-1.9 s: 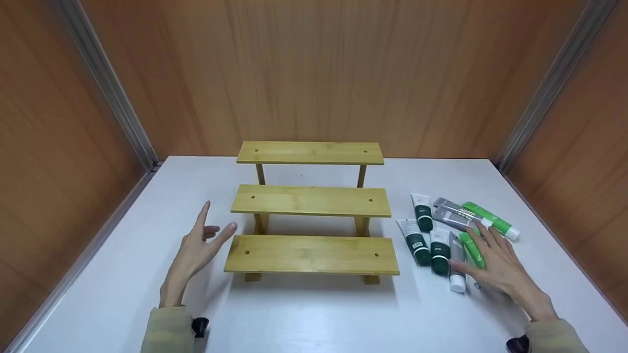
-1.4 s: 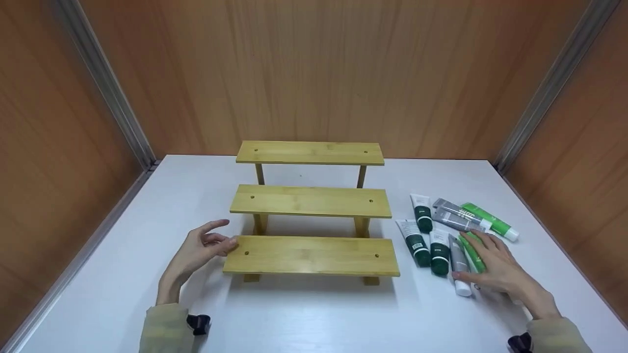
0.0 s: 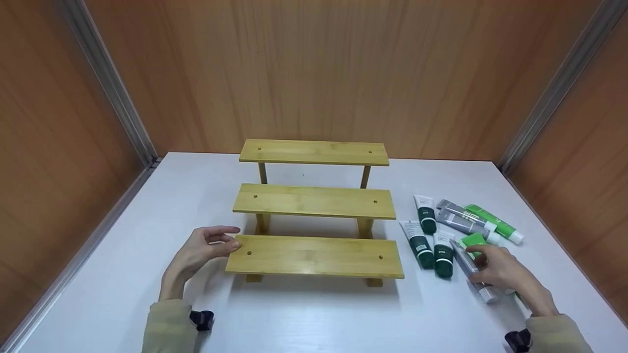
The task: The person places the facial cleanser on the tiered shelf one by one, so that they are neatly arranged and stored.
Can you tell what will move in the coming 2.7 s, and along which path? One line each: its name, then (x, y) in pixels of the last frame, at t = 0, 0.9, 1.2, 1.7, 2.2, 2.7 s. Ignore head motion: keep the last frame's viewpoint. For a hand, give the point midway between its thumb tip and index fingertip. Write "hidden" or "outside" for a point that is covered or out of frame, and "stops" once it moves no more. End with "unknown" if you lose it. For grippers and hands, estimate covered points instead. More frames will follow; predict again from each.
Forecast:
grey cleanser tube with white cap: (472, 272) (472, 262) (471, 256) (462, 235) (441, 207) (427, 189)
right hand: (464, 266) (467, 258) (464, 253) (456, 233) (437, 210) (421, 187)

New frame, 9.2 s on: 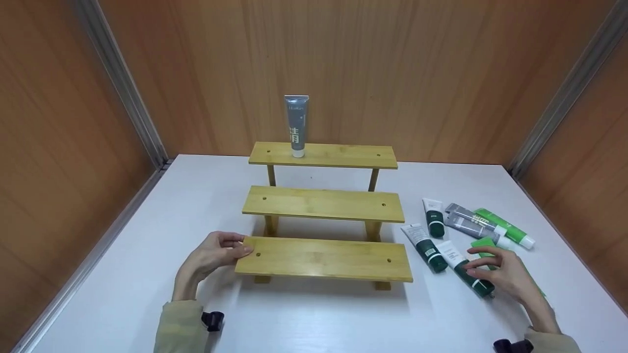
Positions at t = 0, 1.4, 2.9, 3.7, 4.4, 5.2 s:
white and dark green cleanser tube: (465, 268) (464, 268) (466, 240) (457, 217) (436, 188) (408, 156)
right hand: (463, 263) (464, 266) (462, 245) (451, 219) (431, 191) (400, 161)

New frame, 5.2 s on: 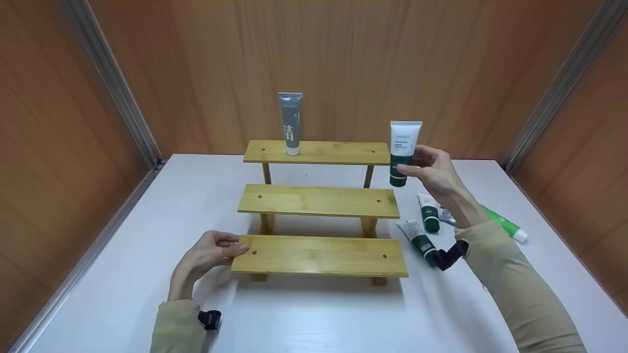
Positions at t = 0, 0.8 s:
white and dark green cleanser tube: (402, 152) (371, 136)
right hand: (394, 157) (363, 143)

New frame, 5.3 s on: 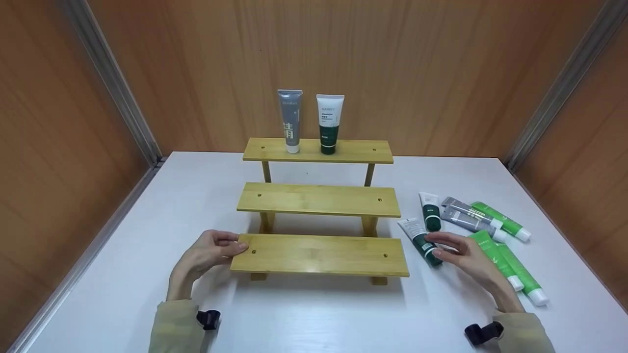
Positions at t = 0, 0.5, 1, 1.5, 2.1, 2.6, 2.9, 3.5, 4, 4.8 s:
white and dark green cleanser tube: (420, 241) (420, 242) (420, 242) (432, 255) (435, 256) (434, 256) (434, 256) (437, 254) (441, 248) (440, 233)
right hand: (425, 244) (424, 246) (423, 246) (427, 248) (429, 253) (429, 253) (430, 253) (434, 252) (434, 247) (433, 230)

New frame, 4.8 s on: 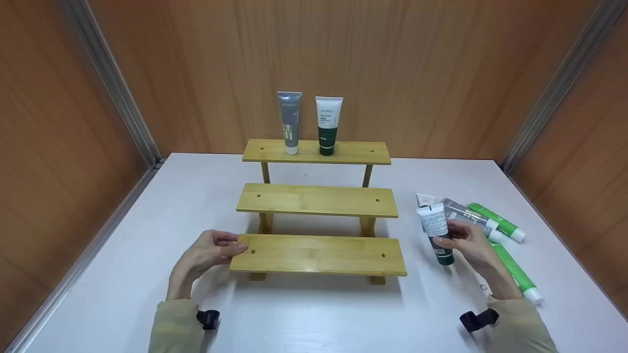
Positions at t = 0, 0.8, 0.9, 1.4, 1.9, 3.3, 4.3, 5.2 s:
white and dark green cleanser tube: (437, 233) (436, 203) (434, 199) (428, 178) (414, 157) (377, 129) (367, 126) (367, 126)
right hand: (430, 231) (429, 199) (428, 196) (421, 175) (407, 155) (370, 128) (361, 125) (364, 128)

